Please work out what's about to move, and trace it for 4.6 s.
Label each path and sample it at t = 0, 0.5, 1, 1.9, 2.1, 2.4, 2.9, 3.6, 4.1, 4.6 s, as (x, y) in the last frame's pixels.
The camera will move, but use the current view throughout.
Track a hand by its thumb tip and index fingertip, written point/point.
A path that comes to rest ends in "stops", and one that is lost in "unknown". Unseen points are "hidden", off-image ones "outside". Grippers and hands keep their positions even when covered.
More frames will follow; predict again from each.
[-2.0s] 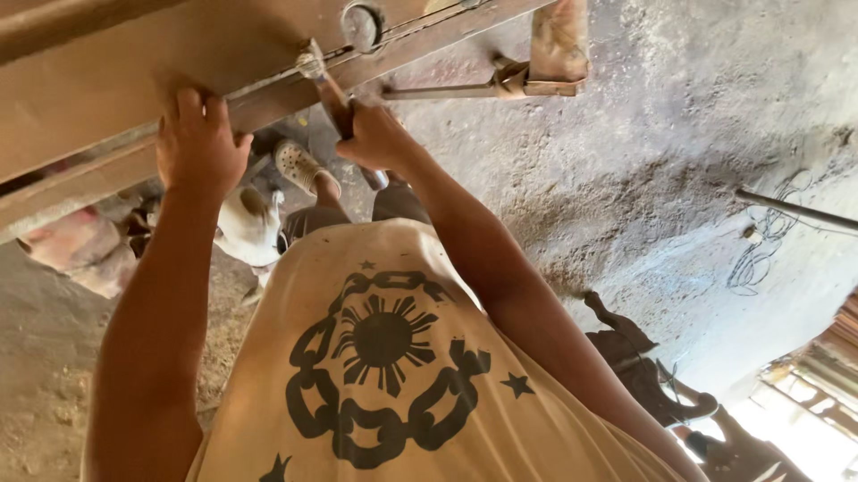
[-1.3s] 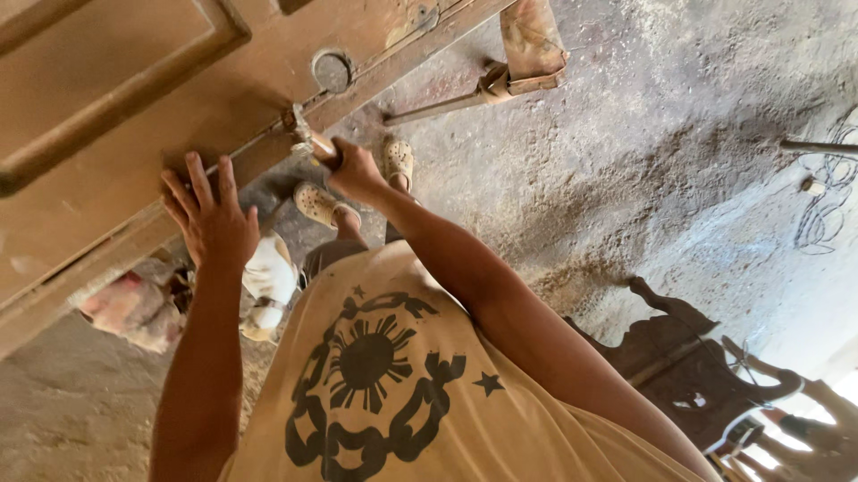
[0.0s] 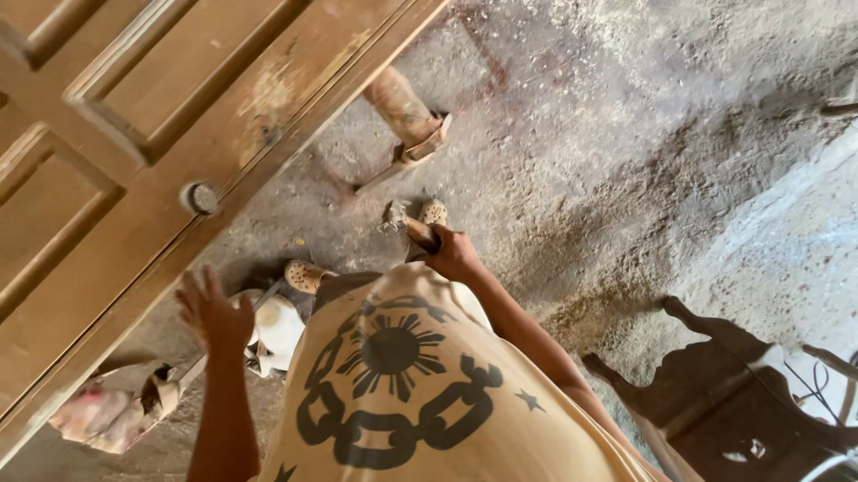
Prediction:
claw hammer with wooden handle: (422, 236) (549, 210) (621, 152) outside outside outside outside outside outside outside
left hand: (240, 295)/(196, 265) (401, 164)/(388, 148) outside outside outside outside outside outside outside outside
right hand: (424, 254)/(429, 230) (545, 237)/(555, 226) (608, 171)/(614, 174) outside outside outside outside outside outside outside

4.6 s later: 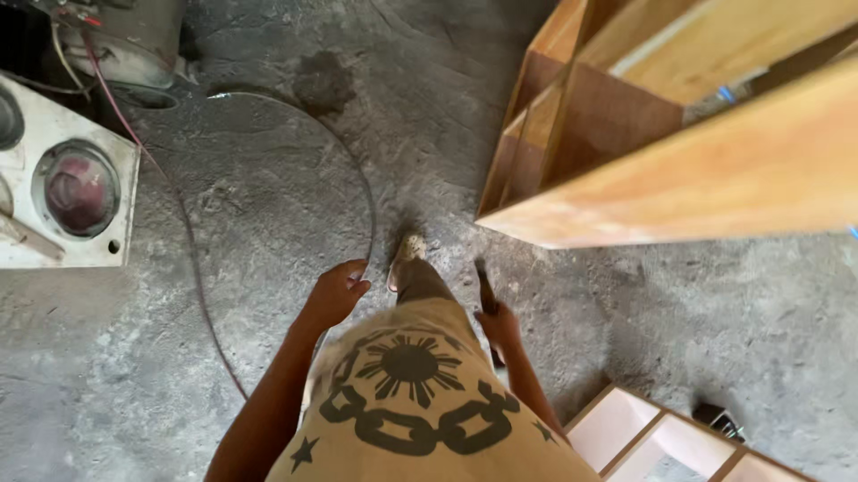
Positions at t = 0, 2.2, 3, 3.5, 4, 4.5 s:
claw hammer with wooden handle: (489, 305) outside outside outside outside outside
left hand: (360, 286)/(358, 265) outside outside outside outside outside
right hand: (475, 316)/(486, 308) outside unknown

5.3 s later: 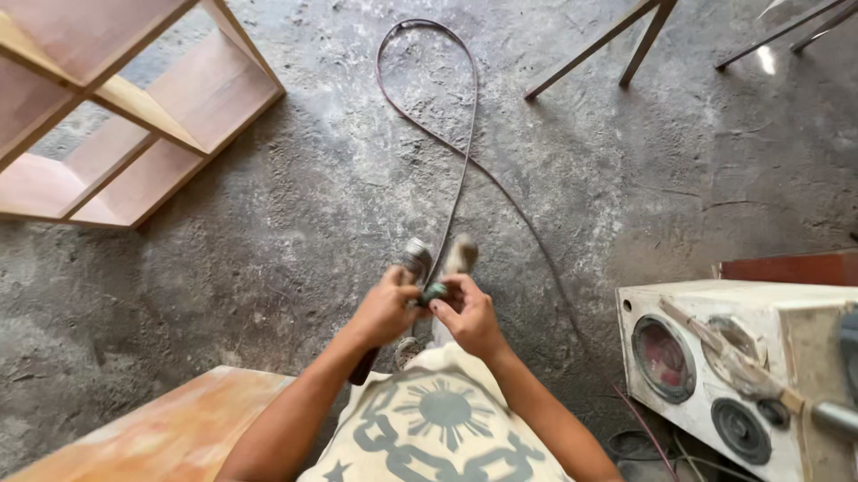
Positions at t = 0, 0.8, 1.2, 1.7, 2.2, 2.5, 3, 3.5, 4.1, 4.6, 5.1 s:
claw hammer with wooden handle: (389, 308) outside outside outside outside outside outside outside outside outside outside
green-handled chisel: (432, 293) outside outside outside outside outside outside outside outside outside outside
left hand: (428, 301)/(422, 287) outside outside outside outside outside outside outside outside outside outside
right hand: (437, 303)/(440, 288) outside outside outside outside outside outside outside outside outside outside

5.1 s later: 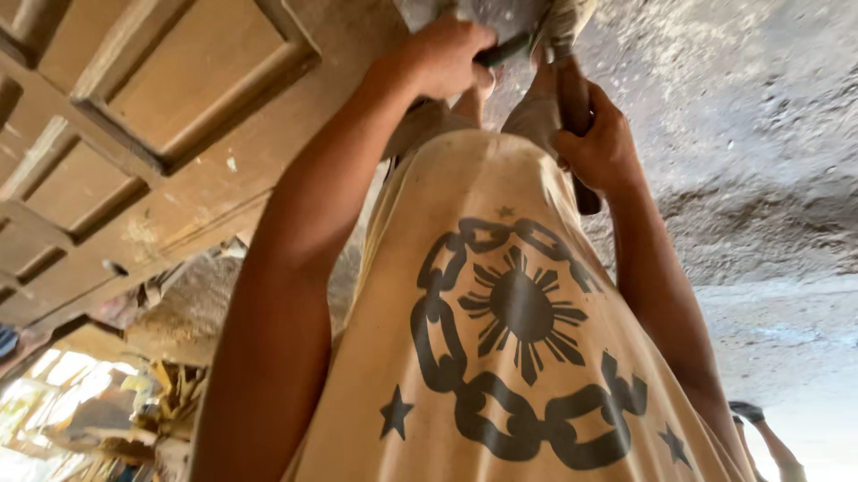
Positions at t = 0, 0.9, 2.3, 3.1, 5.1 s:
claw hammer with wooden handle: (574, 107) (502, 33) (525, 33) (381, 154) (223, 236)
green-handled chisel: (491, 56) (445, 58) (487, 81) (202, 237) hidden
long wooden door edge strip: (154, 268) (170, 230) (186, 280) stops
left hand: (485, 87)/(476, 72) (289, 176)/(305, 152) (331, 172)/(340, 168) (213, 224)/(209, 229) (247, 198)/(227, 184)
right hand: (561, 133)/(570, 87) (481, 12)/(486, 6) (496, 66)/(508, 13) (384, 187)/(380, 161) (266, 242)/(188, 224)

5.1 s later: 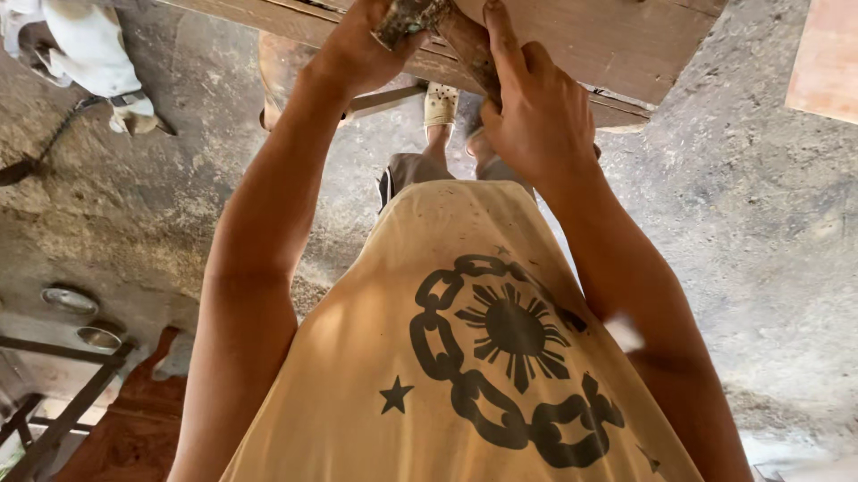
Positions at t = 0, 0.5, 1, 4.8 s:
claw hammer with wooden handle: (476, 51) (586, 77) (588, 132) (445, 106)
right hand: (494, 101)/(496, 1) (571, 106)/(600, 44) (570, 154)/(591, 103) (423, 127)/(462, 66)

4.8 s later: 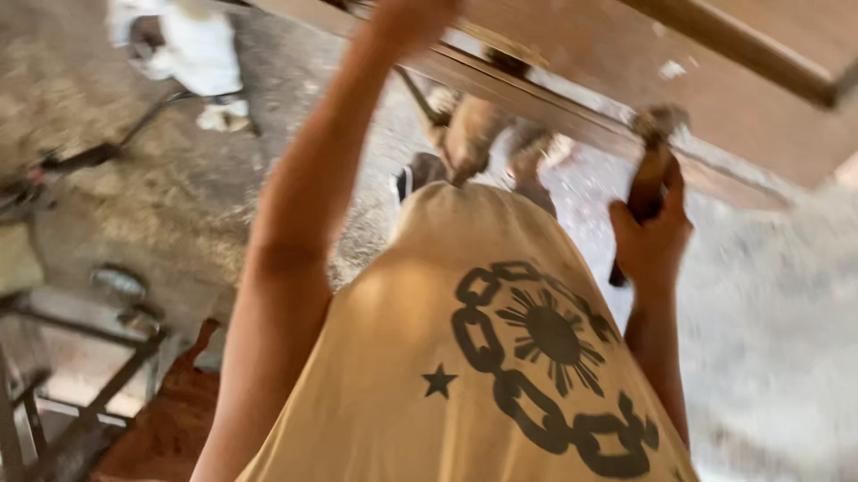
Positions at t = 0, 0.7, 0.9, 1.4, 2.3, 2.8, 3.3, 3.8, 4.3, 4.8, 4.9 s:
claw hammer with wooden handle: (645, 187) (623, 213) (620, 210) (605, 217) (591, 199) (598, 205) (595, 205) (594, 210) (598, 215) stops
green-handled chisel: hidden (311, 84) (322, 60) (319, 27) (322, 15) (319, 31) (322, 31) (322, 34) (327, 59) (333, 74) (333, 70)
long wooden door edge strip: hidden (428, 43) (428, 43) (436, 38) (442, 25) (436, 40) (439, 42) (436, 43) (433, 73) (428, 81) (427, 69)
right hand: (616, 202)/(670, 156) (594, 236)/(641, 192) (593, 235)/(639, 187) (581, 243)/(620, 191) (571, 230)/(604, 173) (576, 234)/(610, 179) (574, 234)/(608, 182) (574, 238)/(607, 189) (577, 243)/(611, 196) stops

